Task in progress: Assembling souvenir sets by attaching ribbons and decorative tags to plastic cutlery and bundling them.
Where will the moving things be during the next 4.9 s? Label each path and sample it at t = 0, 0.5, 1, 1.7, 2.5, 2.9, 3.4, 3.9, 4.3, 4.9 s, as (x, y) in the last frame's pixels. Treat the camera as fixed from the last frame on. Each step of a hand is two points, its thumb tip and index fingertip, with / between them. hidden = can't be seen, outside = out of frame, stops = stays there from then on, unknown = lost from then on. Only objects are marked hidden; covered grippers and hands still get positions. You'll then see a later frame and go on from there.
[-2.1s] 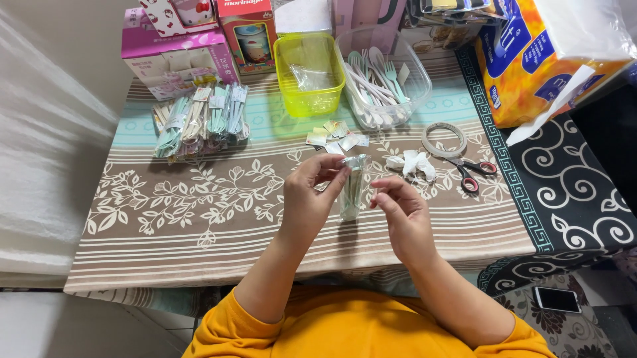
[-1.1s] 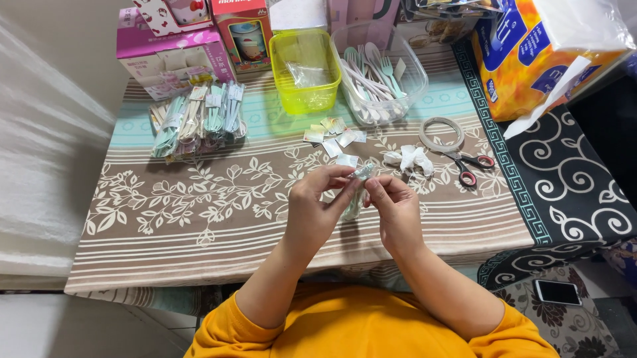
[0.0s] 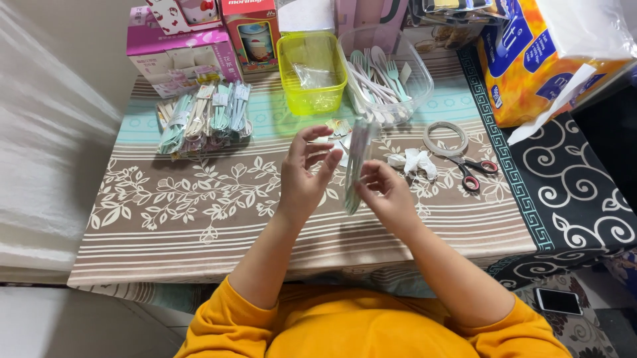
wrapped mint cutlery set with tag: (356, 167) (358, 133) (343, 135) (329, 141) (329, 137) (333, 140) (330, 137) stops
left hand: (342, 151)/(326, 128) (340, 161)/(338, 148) (303, 134)/(307, 132) (284, 134)/(287, 135) (285, 131)/(288, 133) (288, 133)/(291, 134) (285, 131)/(289, 131) (291, 127)/(293, 129) (288, 125)/(294, 128) (298, 135)/(282, 116)
right hand: (350, 186)/(354, 169) (367, 131)/(367, 121) (389, 121)/(384, 119) (379, 135)/(369, 132) (369, 144)/(372, 131) (372, 144)/(374, 128) (370, 143)/(371, 125) (376, 135)/(375, 122) stops

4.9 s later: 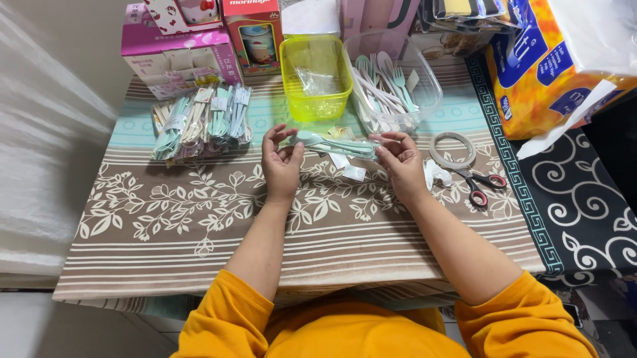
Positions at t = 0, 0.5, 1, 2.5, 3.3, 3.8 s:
wrapped mint cutlery set with tag: (335, 145) (336, 141) (337, 145) (303, 126) (237, 87) (266, 111)
left hand: (301, 146)/(284, 126) (294, 139)/(289, 128) (295, 143)/(290, 133) (307, 151)/(298, 133) (219, 112)/(224, 96) (276, 141)/(262, 115)
right hand: (379, 146)/(383, 135) (379, 145)/(380, 137) (381, 153)/(376, 138) (376, 148)/(378, 137) (350, 175)/(349, 161) (350, 174)/(348, 162)

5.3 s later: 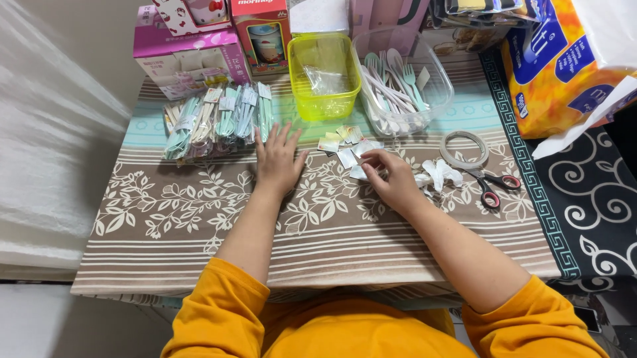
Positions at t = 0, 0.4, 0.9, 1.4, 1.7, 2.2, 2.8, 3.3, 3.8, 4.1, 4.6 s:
empty clear plastic sleeve: hidden hidden hidden hidden hidden (333, 70) (325, 53) outside (296, 159) (294, 193) (298, 195)
left hand: (310, 151)/(301, 132) (340, 179)/(334, 153) (334, 169)/(330, 148) (330, 125)/(331, 106) (320, 53)/(320, 43) (323, 56)/(322, 40) outside/(320, 4) outside (294, 130)/(296, 135) (307, 161)/(308, 139) (327, 170)/(311, 145)
right hand: (362, 165)/(360, 156) (362, 177)/(363, 172) (363, 179)/(362, 177) (341, 191)/(335, 169) stops

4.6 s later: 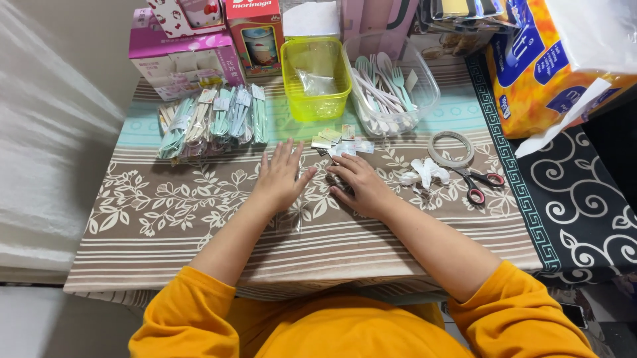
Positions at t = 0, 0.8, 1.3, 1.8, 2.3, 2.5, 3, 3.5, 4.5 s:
bunch of loose mint cutlery: hidden (397, 81) (394, 60) (369, 73) (382, 47) (372, 69) (390, 47) outside (378, 52)
mint chopstick: hidden hidden hidden hidden hidden hidden hidden (428, 47) (386, 194)
left hand: (318, 169)/(303, 146) (288, 146)/(294, 145) (289, 148)/(294, 147) (289, 149)/(295, 148) (289, 149)/(295, 149) (290, 149)/(296, 149) (290, 148)/(295, 149) (289, 148)/(293, 146) (282, 144)/(288, 144)
right hand: (331, 190)/(328, 170) (402, 97)/(405, 93) (401, 84)/(404, 80) (378, 81)/(383, 81) (384, 63)/(389, 61) (378, 83)/(382, 82) (384, 53)/(387, 57) outside (384, 73)/(387, 75)

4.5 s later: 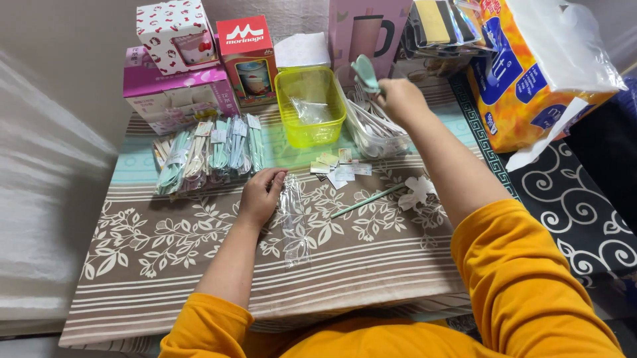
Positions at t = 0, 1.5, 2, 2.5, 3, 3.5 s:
bunch of loose mint cutlery: (369, 80) (382, 194) stops
clump of white paper scraps: (417, 193) (417, 193) (417, 193) (419, 197) (422, 206) (401, 216)
left hand: (283, 172)/(287, 171) (276, 173)/(280, 172) (298, 190)/(293, 174) (313, 200)/(301, 181) (357, 217)/(354, 204) (370, 202)/(363, 203)
right hand: (376, 99)/(379, 100) (391, 192)/(400, 170) (370, 203)/(371, 183) (416, 212)/(410, 197) (419, 203)/(414, 197) (394, 219)/(402, 212)

